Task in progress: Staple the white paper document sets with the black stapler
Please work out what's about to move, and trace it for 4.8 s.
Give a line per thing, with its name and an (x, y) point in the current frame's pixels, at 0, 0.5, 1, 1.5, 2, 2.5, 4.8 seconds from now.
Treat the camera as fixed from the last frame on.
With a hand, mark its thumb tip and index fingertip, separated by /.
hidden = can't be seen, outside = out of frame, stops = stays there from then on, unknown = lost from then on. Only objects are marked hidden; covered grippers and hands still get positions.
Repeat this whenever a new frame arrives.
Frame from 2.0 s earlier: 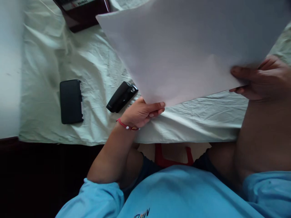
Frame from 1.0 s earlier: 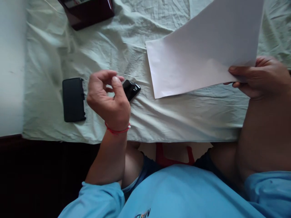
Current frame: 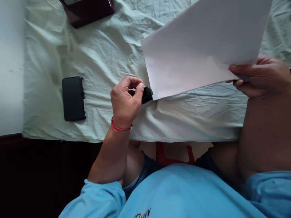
stack of white paper sheets: (205, 51) (202, 52) (201, 53) (195, 53) (198, 57) (198, 56) (205, 63)
black stapler: (142, 96) (142, 97) (141, 97) (142, 97) (143, 97) (144, 96) (123, 90)
left hand: (143, 84)/(144, 86) (150, 91)/(149, 89) (150, 91)/(148, 88) (152, 91)/(148, 90) (153, 91)/(150, 91) (152, 92)/(150, 94) (173, 85)/(169, 81)
right hand: (228, 72)/(235, 67) (226, 73)/(232, 66) (225, 73)/(233, 67) (223, 72)/(228, 68) (222, 74)/(225, 69) (220, 73)/(224, 69) (238, 64)/(237, 61)

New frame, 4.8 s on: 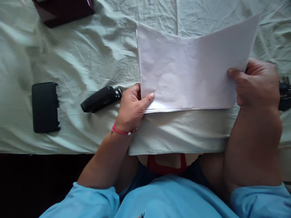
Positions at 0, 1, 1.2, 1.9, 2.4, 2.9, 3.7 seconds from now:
stack of white paper sheets: (191, 71) (199, 69) (198, 68) (200, 69) (200, 69) (200, 69) (195, 56)
left hand: (158, 94)/(154, 89) (153, 93)/(150, 102) (150, 90)/(150, 100) (160, 98)/(153, 102) (159, 107)/(155, 105) (157, 106)/(155, 107) unknown
right hand: (225, 72)/(224, 70) (234, 73)/(232, 70) (235, 73)/(232, 70) (237, 74)/(235, 72) (235, 70)/(233, 69) (237, 74)/(234, 67) (242, 70)/(249, 56)

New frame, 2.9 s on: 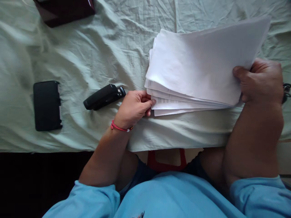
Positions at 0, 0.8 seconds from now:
stack of white paper sheets: (199, 68) (194, 55)
right hand: (234, 72)/(230, 66) (238, 68)/(245, 55)

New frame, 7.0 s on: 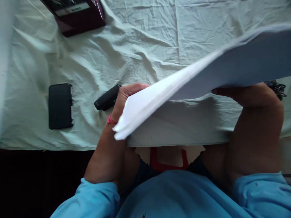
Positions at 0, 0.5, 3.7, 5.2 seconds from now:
stack of white paper sheets: (202, 79) (209, 76) (199, 53) (187, 57)
left hand: (154, 97)/(152, 92) (158, 99)/(159, 98) (141, 82)/(141, 87) (149, 93)/(140, 91)
right hand: (213, 93)/(221, 81) (212, 93)/(217, 81) (230, 69)/(238, 76) (211, 93)/(223, 82)

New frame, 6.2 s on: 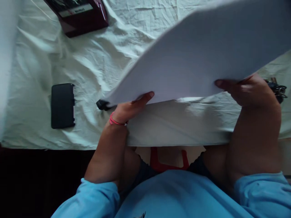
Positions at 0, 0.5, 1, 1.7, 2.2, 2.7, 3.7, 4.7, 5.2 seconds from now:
stack of white paper sheets: (191, 59) (184, 70) (181, 63) (196, 63) (204, 60) (202, 60) (191, 67) (193, 68) (194, 66)
black stapler: (103, 105) (103, 105) (103, 105) (103, 105) (103, 105) (103, 105) (103, 105) (121, 95) (117, 90)
left hand: (153, 96)/(141, 86) (156, 91)/(154, 92) (152, 90)/(155, 89) (156, 91)/(163, 89) (149, 89)/(151, 90) (140, 95)/(142, 94) (124, 91)/(138, 95) (125, 96)/(125, 87) (120, 91)/(119, 82)
right hand: (214, 86)/(221, 83) (214, 79)/(217, 79) unknown

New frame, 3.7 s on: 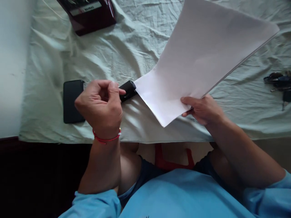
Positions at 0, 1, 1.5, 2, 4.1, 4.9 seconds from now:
stack of white paper sheets: (200, 61) (202, 62) (203, 60) (214, 53) (195, 83) (201, 72)
black stapler: (126, 91) (129, 91) (125, 86) (118, 90) stops
left hand: (133, 86)/(146, 90) (132, 92)/(133, 83) (128, 87)/(127, 78) (156, 78)/(151, 87) (166, 83)/(159, 82) (165, 90)/(159, 94)
right hand: (178, 99)/(180, 93) (180, 101)/(181, 96) (182, 97)/(183, 92) (189, 92)/(189, 89) (229, 71)/(226, 76) (235, 67)/(231, 74)

